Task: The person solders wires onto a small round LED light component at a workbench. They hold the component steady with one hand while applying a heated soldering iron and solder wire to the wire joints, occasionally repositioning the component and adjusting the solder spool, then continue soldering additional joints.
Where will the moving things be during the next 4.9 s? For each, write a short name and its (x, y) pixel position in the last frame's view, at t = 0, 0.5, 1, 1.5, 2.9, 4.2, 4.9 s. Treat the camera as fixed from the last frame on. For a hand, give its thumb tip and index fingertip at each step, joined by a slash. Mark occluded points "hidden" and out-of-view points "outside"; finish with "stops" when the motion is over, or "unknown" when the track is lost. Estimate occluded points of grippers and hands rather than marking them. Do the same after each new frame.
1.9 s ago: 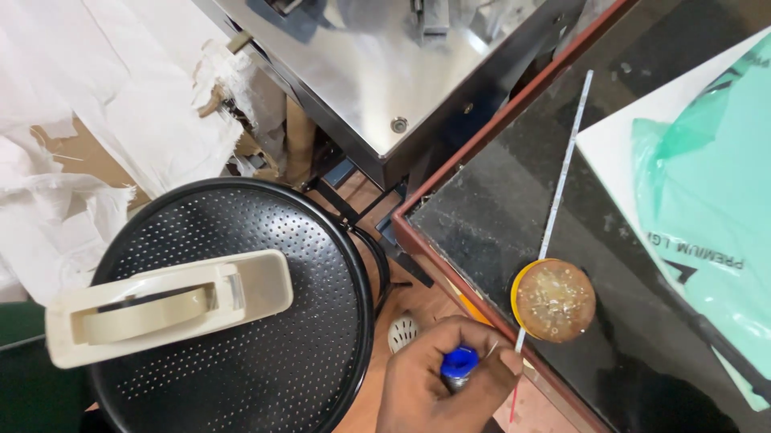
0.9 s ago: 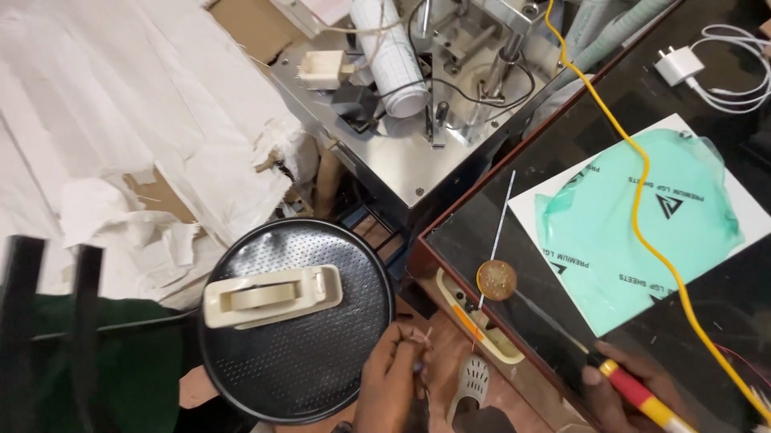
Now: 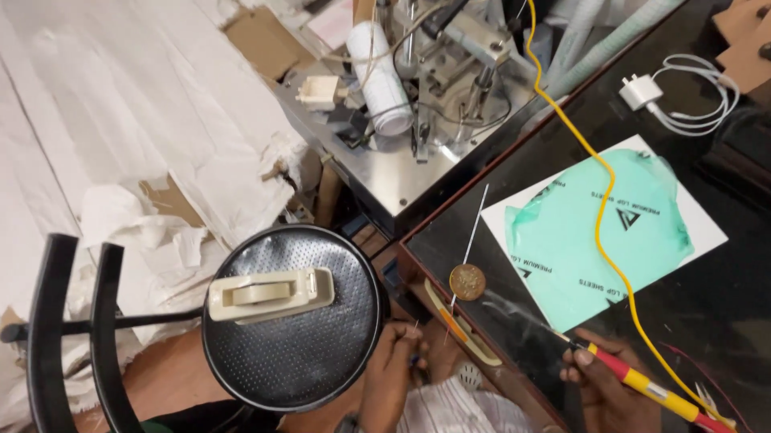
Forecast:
red and yellow soldering iron: (611, 362) (610, 363) (608, 361) (611, 405) (518, 323) (505, 297) (511, 295)
blue solder wire spool: (399, 352) (414, 335) (429, 319) (411, 321) (418, 313) (422, 296) hidden
left hand: (408, 337)/(418, 339) (461, 321)/(446, 310) (446, 322)/(438, 317) (427, 316)/(424, 308) (440, 314)/(434, 308) (447, 293)/(433, 294) (463, 268)/(453, 256)
right hand: (585, 357)/(584, 339) (587, 351)/(589, 333) (585, 352)/(587, 333) (579, 393)/(591, 375) (485, 323)/(503, 293) (472, 306)/(491, 271) (477, 306)/(497, 271)

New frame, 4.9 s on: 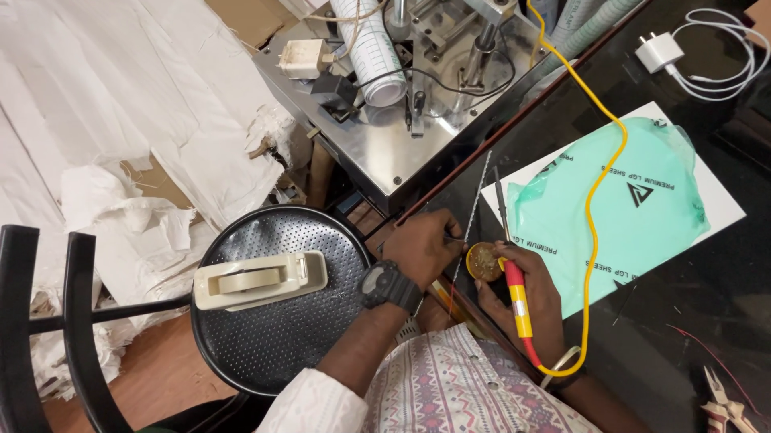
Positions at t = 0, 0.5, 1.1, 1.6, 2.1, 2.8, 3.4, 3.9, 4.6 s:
red and yellow soldering iron: (514, 275) (516, 279) (539, 271) (527, 280) (503, 283) (497, 281) (503, 276) (512, 276) (592, 365)
blue solder wire spool: hidden hidden (459, 235) hidden hidden hidden hidden (456, 209) (415, 293)
round yellow flux tin: (484, 261) (487, 266) (508, 256) (497, 263) (475, 267) stops
left hand: (464, 246)/(453, 234) (468, 245)/(458, 233) (459, 241)/(471, 236) (467, 245)/(473, 236) (467, 246)/(479, 220) (467, 244)/(473, 215) (470, 239)/(472, 206) (465, 234)/(462, 207) (438, 288)/(431, 289)
right hand: (479, 286)/(501, 250) (481, 290)/(505, 253) (494, 275)/(536, 244) (487, 283)/(519, 248) (470, 291)/(491, 256) (465, 292)/(487, 255) (469, 289)/(491, 249) (474, 287)/(500, 249) (561, 355)/(569, 337)

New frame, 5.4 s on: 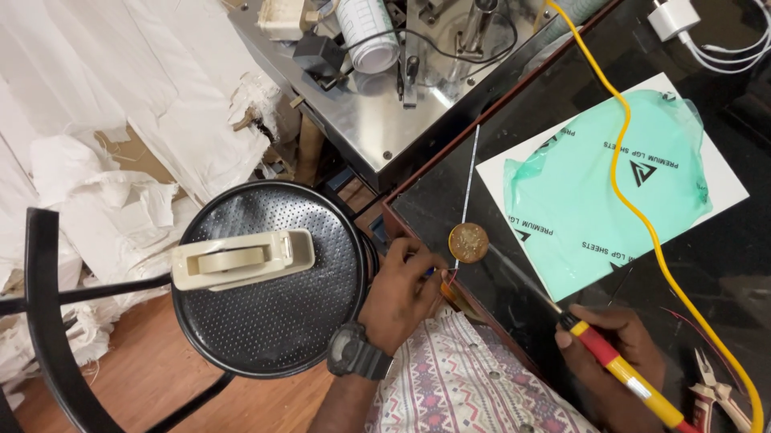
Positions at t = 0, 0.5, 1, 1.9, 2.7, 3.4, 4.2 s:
red and yellow soldering iron: (598, 345) (576, 364) (565, 360) (561, 357) (562, 355) (563, 353) (600, 345)
blue solder wire spool: (428, 273) (431, 270) (429, 271) (429, 271) (430, 271) (430, 270) (432, 228)
left hand: (441, 275)/(440, 265) (444, 275)/(443, 261) (444, 276)/(442, 262) (442, 275)/(441, 262) (442, 276)/(441, 264) (444, 277)/(441, 262) (456, 247)/(441, 214)
right hand: (564, 336)/(579, 315) (544, 352)/(560, 334) (532, 349)/(548, 331) (529, 348)/(543, 328) (529, 346)/(544, 329) (531, 343)/(546, 327) (564, 333)/(576, 320)

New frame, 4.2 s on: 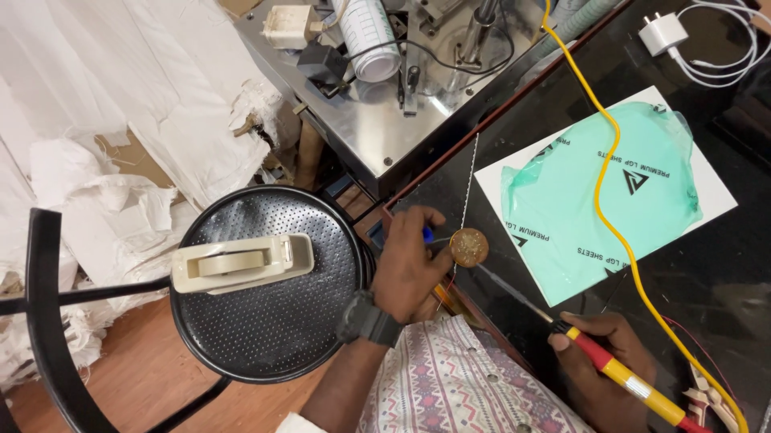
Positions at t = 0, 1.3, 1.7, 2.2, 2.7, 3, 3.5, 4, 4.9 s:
red and yellow soldering iron: (592, 350) (495, 263) (531, 268) (544, 267) (514, 268) (500, 262) (572, 353) (565, 356) (561, 340)
round yellow flux tin: (469, 248) (469, 252) (495, 251) (504, 249) (481, 252) (470, 247) stops
left hand: (450, 253)/(435, 221) (465, 204)/(455, 200) (468, 209)/(456, 202) (463, 210)/(451, 201) (468, 209)/(452, 193) stops
right hand: (556, 339)/(568, 325) (462, 278)/(483, 236) (486, 274)/(520, 238) (496, 271)/(535, 239) (475, 275)/(505, 240) (467, 273)/(487, 239) (546, 344)/(554, 324) (538, 349)/(548, 332) (534, 336)/(542, 316)

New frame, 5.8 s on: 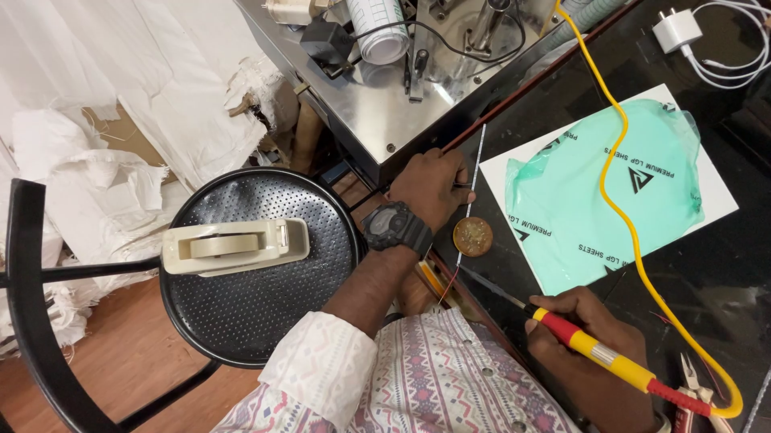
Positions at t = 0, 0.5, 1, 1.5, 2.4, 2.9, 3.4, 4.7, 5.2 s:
red and yellow soldering iron: (560, 327) (557, 323) (574, 336) (598, 332) (611, 336) (631, 300) (664, 322) (624, 317) (621, 326)
blue solder wire spool: hidden hidden hidden hidden (426, 186) (387, 233) hidden hidden (415, 279)
left hand: (472, 200)/(456, 182) (472, 199)/(457, 180) (474, 197)/(459, 180) (474, 201)/(457, 183) (452, 193)/(441, 174) (409, 225)/(404, 212) (476, 292)/(451, 290) (458, 289)/(448, 285) (446, 276)/(437, 274)
right hand: (532, 327)/(543, 313) (528, 323)/(542, 309) (540, 331)/(555, 312) (567, 320)/(581, 304) (577, 324)/(592, 303) (617, 296)/(613, 284) (670, 323)/(641, 308) (635, 323)/(610, 299) (633, 334)/(607, 307)

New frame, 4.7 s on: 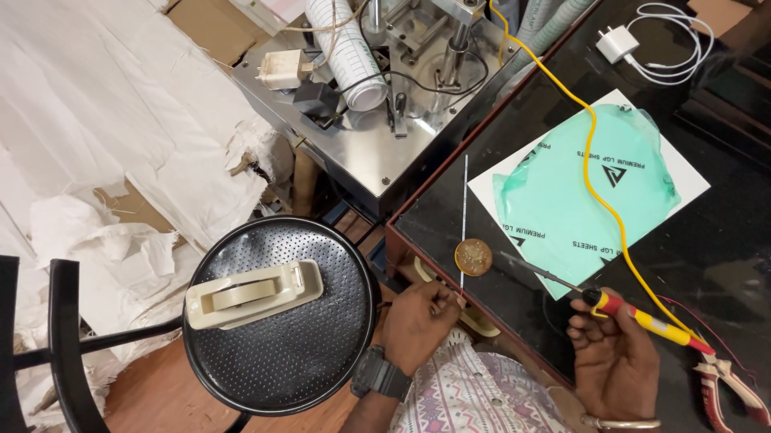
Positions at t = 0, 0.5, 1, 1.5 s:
red and yellow soldering iron: (619, 308) (619, 317) (619, 327) (516, 16)
blue solder wire spool: hidden (418, 300) (369, 311) (141, 421)
left hand: (460, 304)/(450, 302) (447, 293)/(438, 293) (397, 294)/(396, 294) (179, 361)/(148, 360)
right hand: (631, 312)/(604, 293) (632, 323)/(603, 301) (643, 329)/(611, 311) (539, 7)/(491, 41)

